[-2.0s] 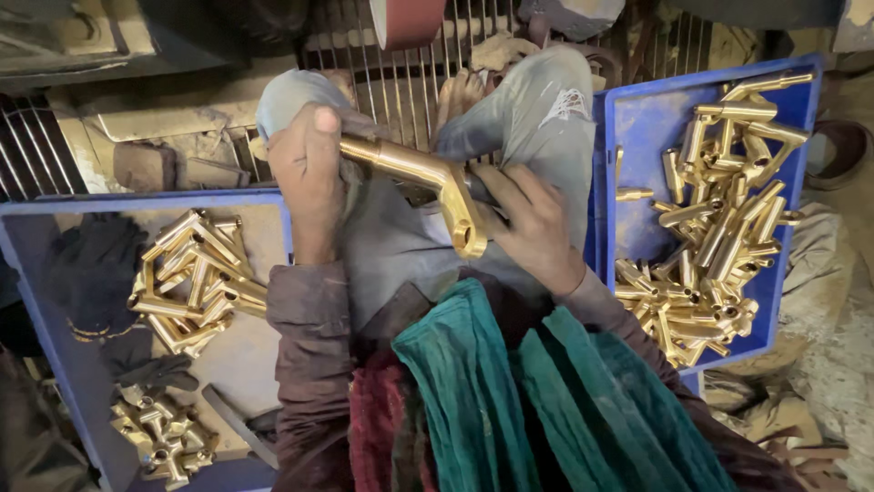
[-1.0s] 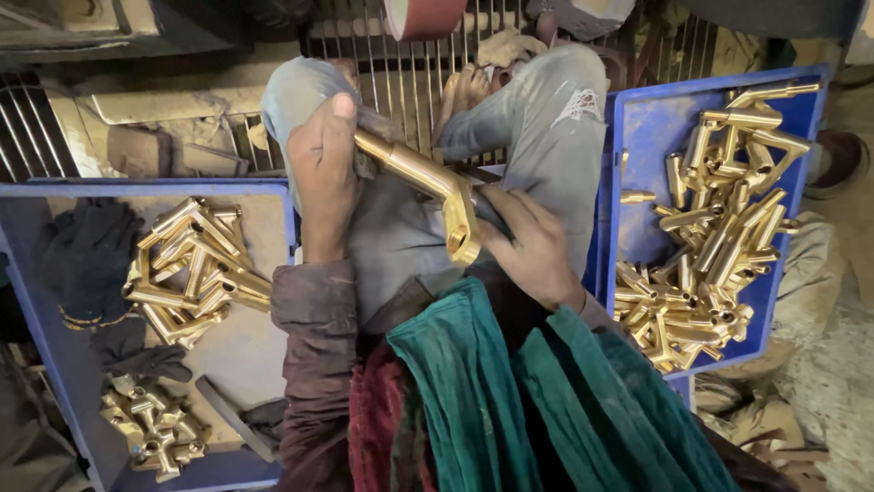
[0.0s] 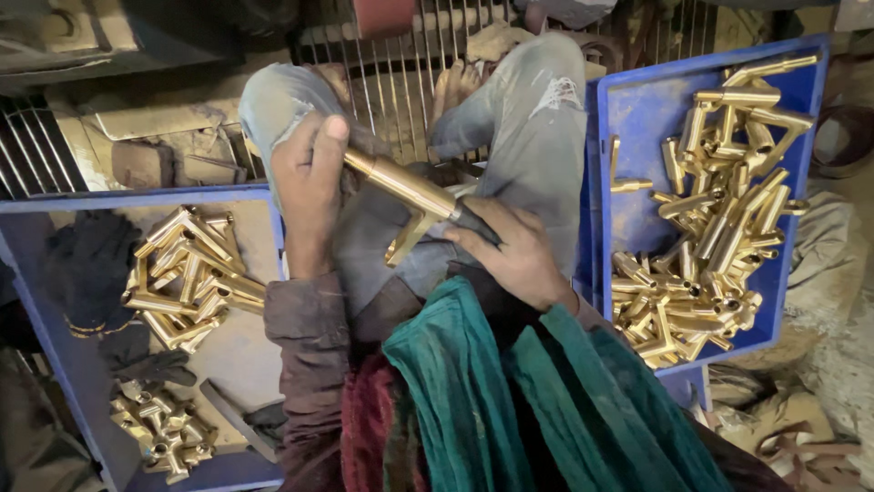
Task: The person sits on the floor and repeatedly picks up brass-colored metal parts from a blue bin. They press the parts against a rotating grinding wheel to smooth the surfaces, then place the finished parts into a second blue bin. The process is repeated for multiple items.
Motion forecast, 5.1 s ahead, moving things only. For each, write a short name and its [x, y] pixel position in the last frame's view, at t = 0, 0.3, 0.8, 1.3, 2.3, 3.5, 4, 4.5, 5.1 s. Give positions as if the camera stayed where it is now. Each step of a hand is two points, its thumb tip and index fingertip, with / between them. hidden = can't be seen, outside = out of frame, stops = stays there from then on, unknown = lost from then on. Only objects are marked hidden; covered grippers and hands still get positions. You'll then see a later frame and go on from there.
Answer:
brass lever handle: [410, 190] [411, 196] [437, 163] [425, 180] [189, 235] hidden hidden hidden hidden
brass lever handle: [625, 183] [625, 183] [625, 183] [625, 183] [625, 183] hidden [678, 202] [696, 141] [373, 189]
dark steel holding rod: [475, 223] [476, 224] [488, 201] [479, 219] [482, 192] [601, 153] [627, 163] [670, 177] [473, 162]
dirty gray-brown grip rag: [361, 148] [360, 153] [366, 202] [401, 228] hidden [287, 143] [299, 127] [357, 145] [350, 155]
left hand: [336, 124]/[336, 159] [336, 126]/[338, 166] [352, 168]/[353, 163] [417, 243]/[422, 214] [240, 236]/[235, 244] [255, 127]/[274, 119] [261, 113]/[284, 100] [324, 128]/[346, 118] [295, 144]/[329, 138]
right hand: [451, 235]/[463, 202] [453, 232]/[456, 209] [473, 208]/[468, 217] [465, 227]/[468, 231] [470, 204]/[480, 190] [592, 158]/[598, 153] [615, 164]/[621, 167] [710, 135]/[700, 133] [449, 181]/[444, 177]

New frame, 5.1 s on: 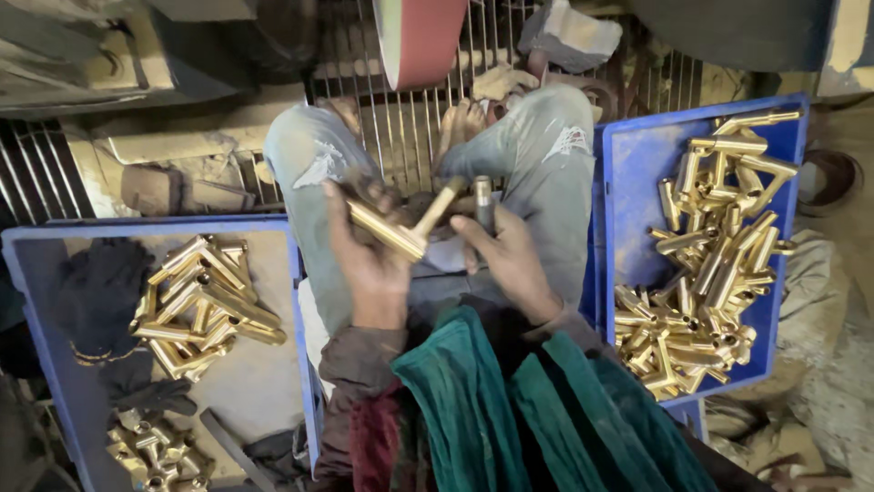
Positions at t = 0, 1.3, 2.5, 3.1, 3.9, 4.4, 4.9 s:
brass lever handle: [396, 232] [474, 214] [429, 170] [440, 101] [452, 104] [435, 88] [443, 106]
dark steel holding rod: [483, 205] hidden [500, 193] [500, 110] [484, 115] [495, 102] [472, 110]
dirty gray-brown grip rag: [371, 198] [509, 201] [360, 172] [386, 135] [345, 109] [372, 133] [337, 105]
left hand: [321, 187]/[353, 182] [525, 209]/[512, 198] [333, 148]/[362, 184] [353, 81]/[379, 124] [361, 89]/[380, 125] [351, 83]/[377, 107] [355, 89]/[378, 115]
right hand: [461, 222]/[455, 218] [464, 233]/[466, 210] [493, 207]/[496, 176] [497, 125]/[506, 96] [495, 100]/[496, 125] [491, 117]/[496, 92] [482, 101]/[483, 111]

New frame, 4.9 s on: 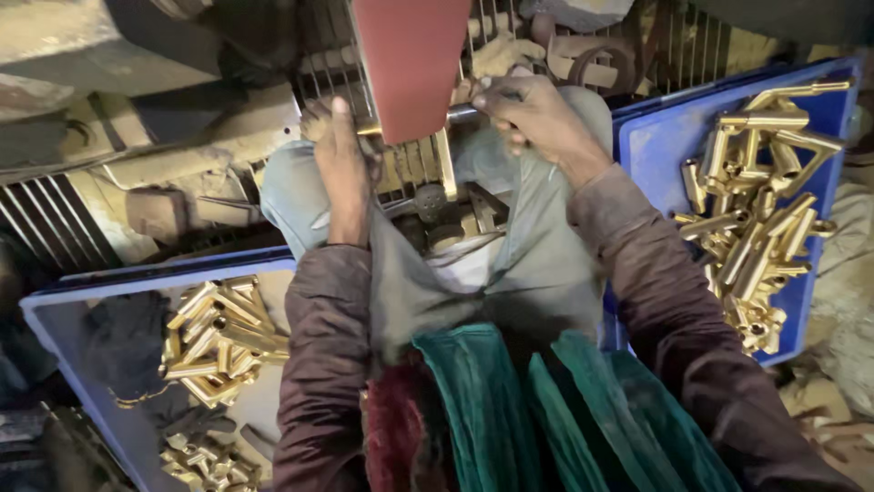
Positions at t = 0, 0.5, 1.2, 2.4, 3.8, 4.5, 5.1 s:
brass lever handle: [430, 133] [415, 123] [422, 124] [399, 121] [418, 139] [369, 127] [399, 131]
dark steel holding rod: [467, 111] [490, 108] [474, 113] [469, 104] [467, 113] [469, 106] [451, 111]
dirty gray-brown grip rag: [318, 123] [363, 153] [366, 151] [358, 149] [360, 155] [341, 149] [344, 160]
left hand: [335, 103]/[364, 127] [336, 103]/[368, 128] [333, 96]/[367, 128] [323, 97]/[356, 118] [322, 110]/[355, 124] [304, 108]/[336, 122] [310, 112]/[347, 122]
right hand: [477, 100]/[479, 110] [483, 121]/[484, 97] [486, 97]/[493, 120] [465, 116]/[463, 94] [464, 98]/[464, 109] [451, 119]/[452, 94] [459, 97]/[455, 100]

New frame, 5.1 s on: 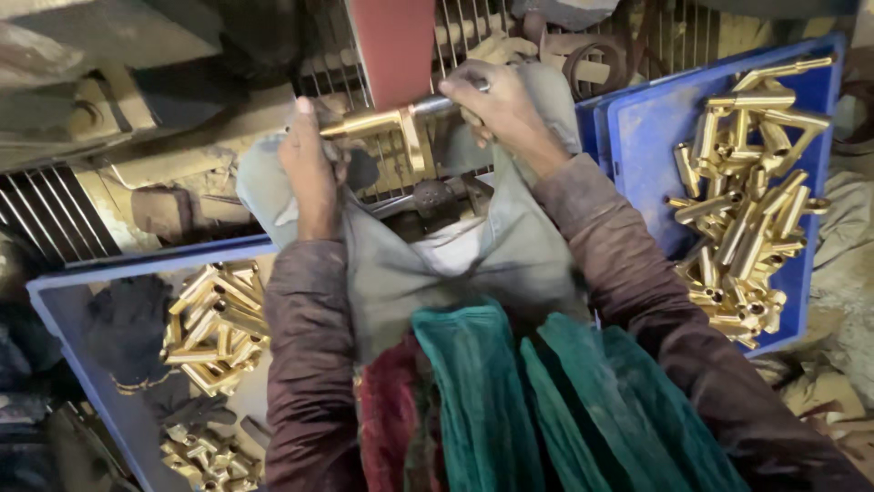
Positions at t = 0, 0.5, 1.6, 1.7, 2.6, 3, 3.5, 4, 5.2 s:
brass lever handle: [389, 123] [373, 115] [405, 119] [394, 118] [402, 117] [406, 119] [398, 115] [366, 115] [420, 152]
dark steel holding rod: [440, 102] [448, 94] [446, 100] [443, 99] [474, 109] [467, 103] [459, 94] [455, 89] [478, 139]
dirty gray-brown grip rag: [336, 153] [331, 143] [349, 146] [347, 144] [360, 147] [354, 152] [349, 146] [350, 143] [356, 183]
left hand: [301, 106]/[338, 116] [296, 95]/[330, 104] [315, 98]/[347, 113] [313, 95]/[346, 104] [323, 95]/[357, 114] [316, 107]/[353, 114] [311, 102]/[347, 109] [308, 91]/[345, 104] [339, 152]/[358, 153]
right hand: [448, 88]/[444, 91] [438, 105]/[438, 83] [453, 76]/[454, 92] [454, 75]/[457, 94] [466, 118]/[473, 89] [456, 120]/[459, 92] [448, 107]/[451, 77] [445, 103]/[448, 82] [478, 154]/[479, 120]

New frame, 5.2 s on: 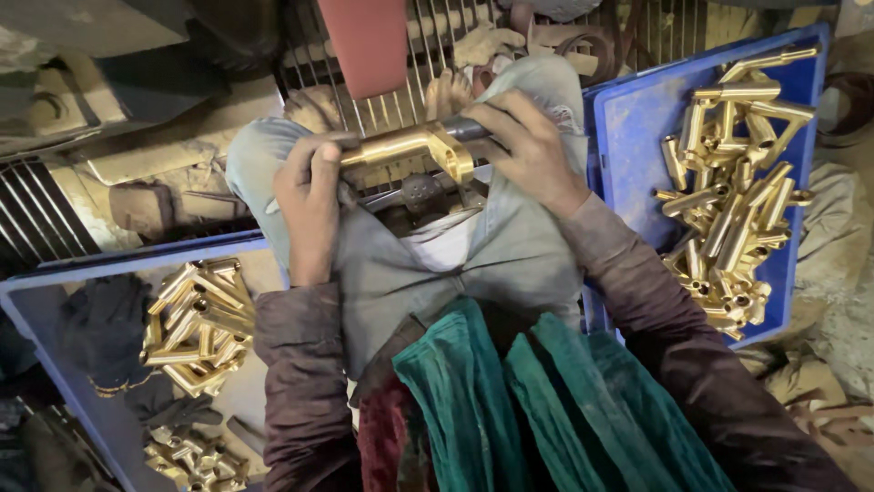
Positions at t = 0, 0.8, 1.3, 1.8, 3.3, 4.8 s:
brass lever handle: [410, 144] [371, 108] [379, 112] [401, 137] [398, 121] [405, 112]
dark steel holding rod: [467, 130] [443, 85] [438, 102] [469, 131] [459, 110] [460, 104]
dirty gray-brown grip rag: [345, 175] [338, 137] [341, 144] [345, 163] [340, 154] [347, 141]
left hand: [328, 143]/[348, 146] [301, 88]/[334, 101] [299, 90]/[339, 106] [318, 126]/[346, 135] [302, 104]/[351, 123] [312, 90]/[346, 119]
right hand: [468, 146]/[467, 110] [432, 101]/[434, 78] [436, 99]/[446, 104] [461, 149]/[461, 120] [464, 121]/[467, 90] [465, 118]/[467, 89]

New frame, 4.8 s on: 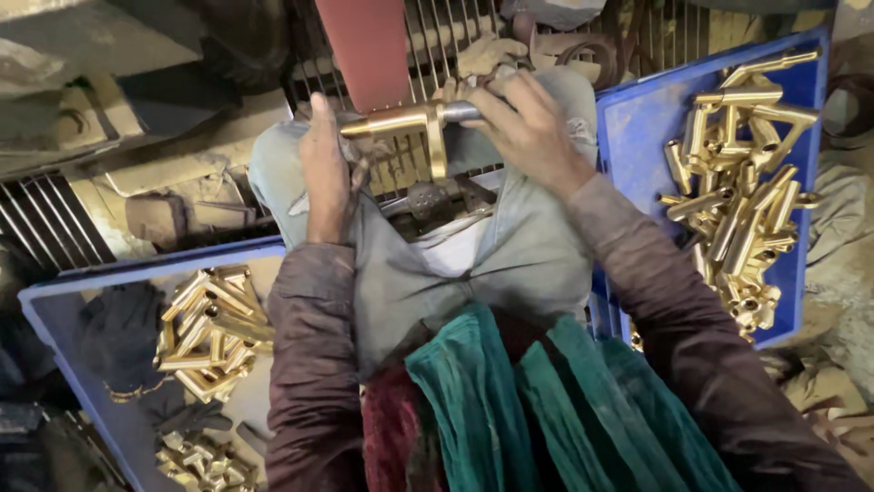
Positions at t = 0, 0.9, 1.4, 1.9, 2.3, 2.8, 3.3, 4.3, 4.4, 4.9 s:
brass lever handle: [410, 120] [406, 121] [394, 116] [388, 108] [388, 198] [358, 264] [161, 305] hidden hidden hidden
dark steel holding rod: [464, 112] [470, 118] [448, 100] [459, 97] [454, 209] [452, 257] [483, 195] [560, 182] [609, 174] [616, 267]
dirty gray-brown grip rag: [352, 150] [354, 144] [347, 148] [344, 139] [333, 207] [290, 273] [283, 265] [273, 251] [285, 228] [328, 230]
left hand: [316, 100]/[351, 128] [311, 93]/[354, 120] [310, 99]/[344, 118] [305, 84]/[342, 115] [315, 160]/[331, 184] [262, 255]/[285, 281] [104, 354]/[147, 340] [240, 247]/[223, 239] [254, 215]/[262, 208] [335, 211]/[330, 215]
right hand: [470, 126]/[471, 96] [468, 122]/[473, 109] [450, 113]/[451, 85] [451, 84]/[457, 100] [462, 213]/[449, 204] [442, 270]/[432, 246] [494, 211]/[479, 196] [525, 189]/[532, 182] [571, 176]/[571, 179] [615, 268]/[623, 268]

